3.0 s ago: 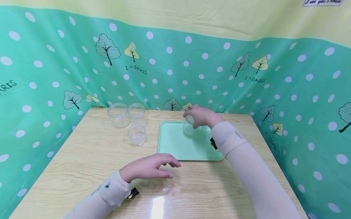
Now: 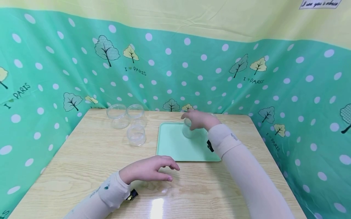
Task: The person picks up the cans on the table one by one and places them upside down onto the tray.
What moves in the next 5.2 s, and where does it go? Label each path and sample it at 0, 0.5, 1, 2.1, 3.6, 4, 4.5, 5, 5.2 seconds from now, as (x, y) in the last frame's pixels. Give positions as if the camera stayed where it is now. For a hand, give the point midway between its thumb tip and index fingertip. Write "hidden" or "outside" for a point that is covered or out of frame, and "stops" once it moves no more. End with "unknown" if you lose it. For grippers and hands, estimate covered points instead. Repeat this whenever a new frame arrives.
left hand: (174, 178) (174, 177) (174, 177) (173, 177) (171, 175) (171, 175) (171, 174) (170, 170) (169, 168)
right hand: (184, 125) (183, 124) (178, 125) (177, 141) (181, 158) (181, 158) (181, 155) (183, 153) (184, 153)

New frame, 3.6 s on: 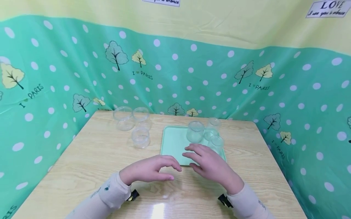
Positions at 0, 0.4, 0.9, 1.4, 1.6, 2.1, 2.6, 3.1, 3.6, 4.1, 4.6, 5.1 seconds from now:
left hand: (175, 177) (175, 177) (175, 176) (174, 172) (173, 170) (167, 161) (156, 147) (148, 138) (146, 136) (146, 138) stops
right hand: (185, 161) (185, 161) (185, 158) (187, 156) (188, 156) (189, 156) (191, 153) stops

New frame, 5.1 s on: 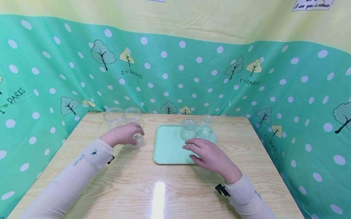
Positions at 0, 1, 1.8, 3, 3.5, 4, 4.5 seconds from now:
clear plastic jar: (134, 139) (134, 139) (140, 135) (155, 140) (160, 143) stops
left hand: (137, 140) (136, 140) (140, 136) (150, 141) (152, 145) stops

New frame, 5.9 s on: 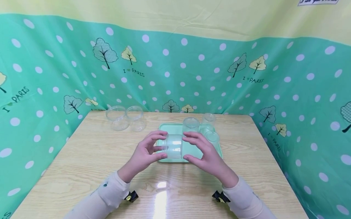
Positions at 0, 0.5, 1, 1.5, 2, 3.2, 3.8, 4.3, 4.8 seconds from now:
clear plastic jar: (172, 147) (172, 149) (173, 149) (174, 150) (172, 150) (173, 150) (176, 149) (179, 146) (181, 144)
right hand: (181, 150) (179, 152) (179, 153) (178, 155) (177, 156) (177, 155) (180, 155) (183, 151) (185, 150)

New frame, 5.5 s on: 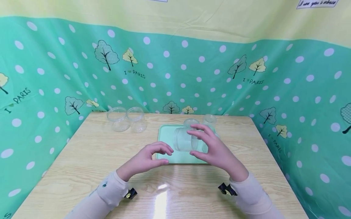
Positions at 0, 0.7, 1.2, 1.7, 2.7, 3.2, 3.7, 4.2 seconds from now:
clear plastic jar: (186, 140) (189, 140) (190, 140) (191, 142) (192, 147) stops
left hand: (168, 160) (169, 165) (169, 166) stops

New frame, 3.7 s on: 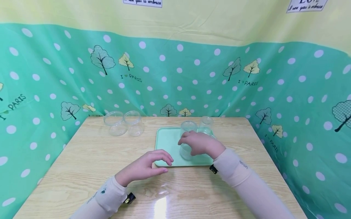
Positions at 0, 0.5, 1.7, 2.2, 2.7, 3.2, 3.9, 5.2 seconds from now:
left hand: (167, 171) (167, 171) (166, 172) (166, 170) (165, 170) (165, 169) (163, 168) (157, 167)
right hand: (184, 150) (185, 151) (185, 152) (185, 151) (182, 150) (178, 151) (177, 156) (176, 158)

